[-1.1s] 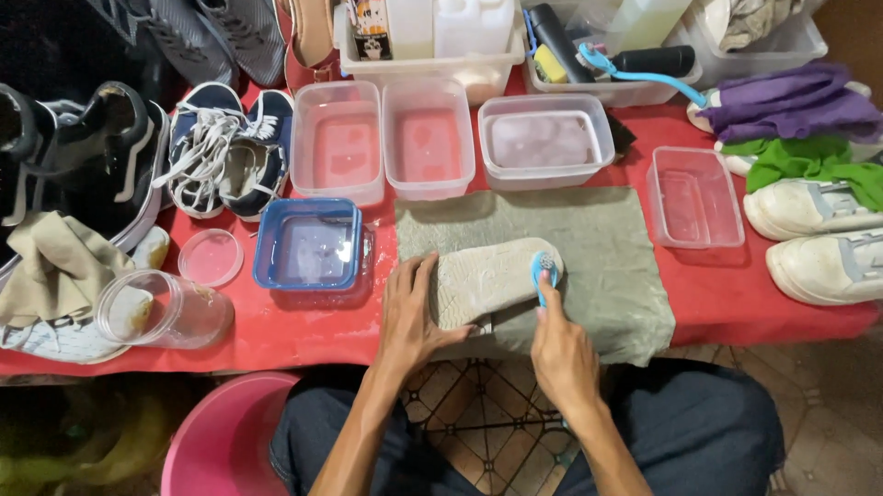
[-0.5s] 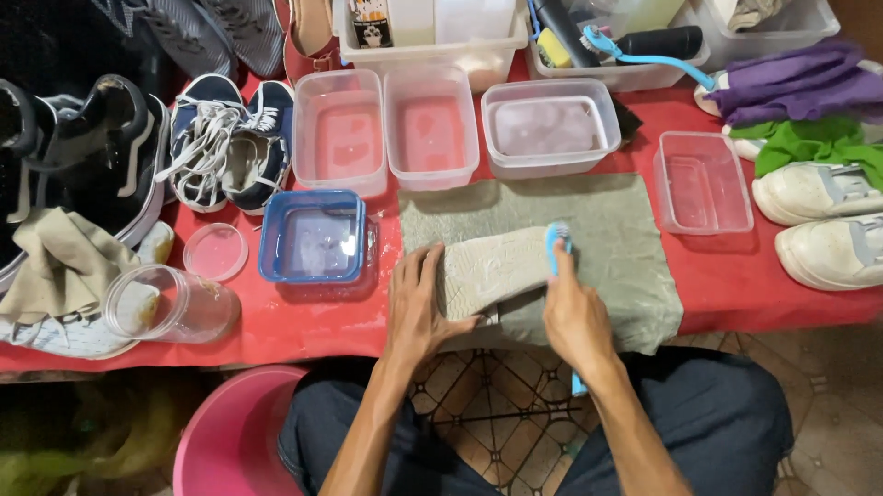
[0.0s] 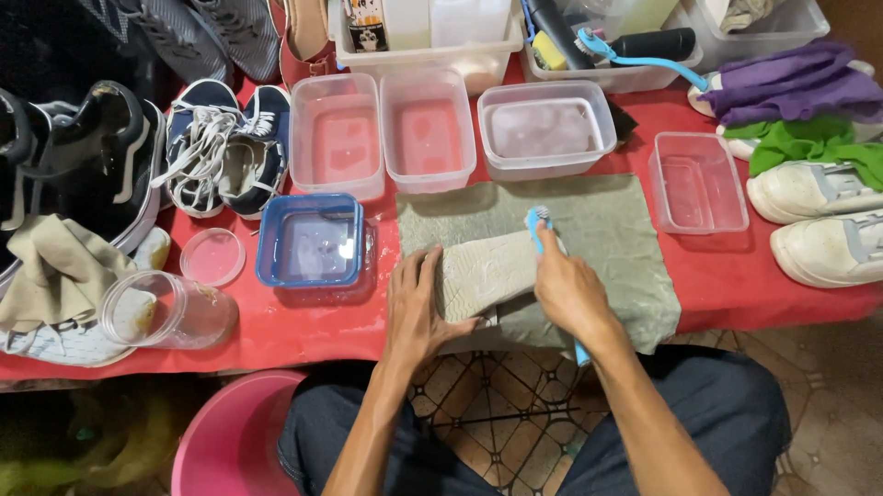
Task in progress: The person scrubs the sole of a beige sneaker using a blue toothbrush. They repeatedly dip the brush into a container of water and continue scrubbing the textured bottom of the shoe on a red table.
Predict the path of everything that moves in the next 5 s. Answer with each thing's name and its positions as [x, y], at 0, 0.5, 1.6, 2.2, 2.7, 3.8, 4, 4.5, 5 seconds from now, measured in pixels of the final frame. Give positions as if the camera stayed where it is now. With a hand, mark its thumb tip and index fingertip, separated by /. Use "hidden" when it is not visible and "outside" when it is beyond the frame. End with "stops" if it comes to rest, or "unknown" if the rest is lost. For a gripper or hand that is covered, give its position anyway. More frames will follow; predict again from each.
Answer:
blue toothbrush: [555, 270] [517, 272] [525, 342] [541, 319] [565, 283] [596, 310] [575, 266] [588, 280] [593, 283]
right hand: [537, 269]/[527, 242] [506, 272]/[488, 241] [516, 341]/[500, 293] [539, 317]/[536, 271] [555, 276]/[541, 243] [582, 303]/[558, 279] [563, 266]/[543, 244] [570, 271]/[559, 248] [575, 273]/[565, 249]

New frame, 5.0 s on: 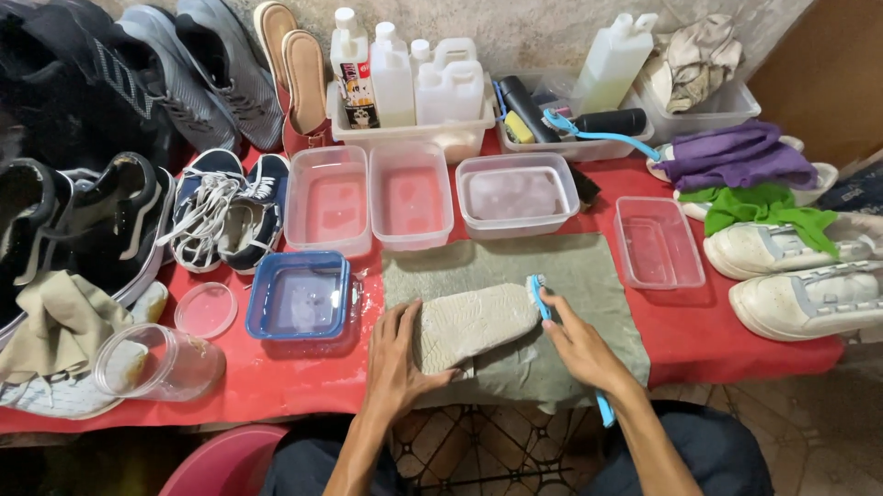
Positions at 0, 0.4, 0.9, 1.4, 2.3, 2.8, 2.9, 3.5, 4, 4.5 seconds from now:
blue toothbrush: [564, 336] [548, 359] [529, 362] [532, 332] [499, 370] [558, 197] [553, 198] [544, 202] [556, 187] [555, 219]
right hand: [547, 326]/[538, 303] [530, 363]/[532, 321] [512, 371]/[508, 329] [515, 325]/[504, 295] [486, 367]/[474, 333] [561, 200]/[548, 197] [557, 191]/[545, 200] [543, 193]/[533, 206] [571, 187]/[558, 191] [574, 213]/[564, 220]

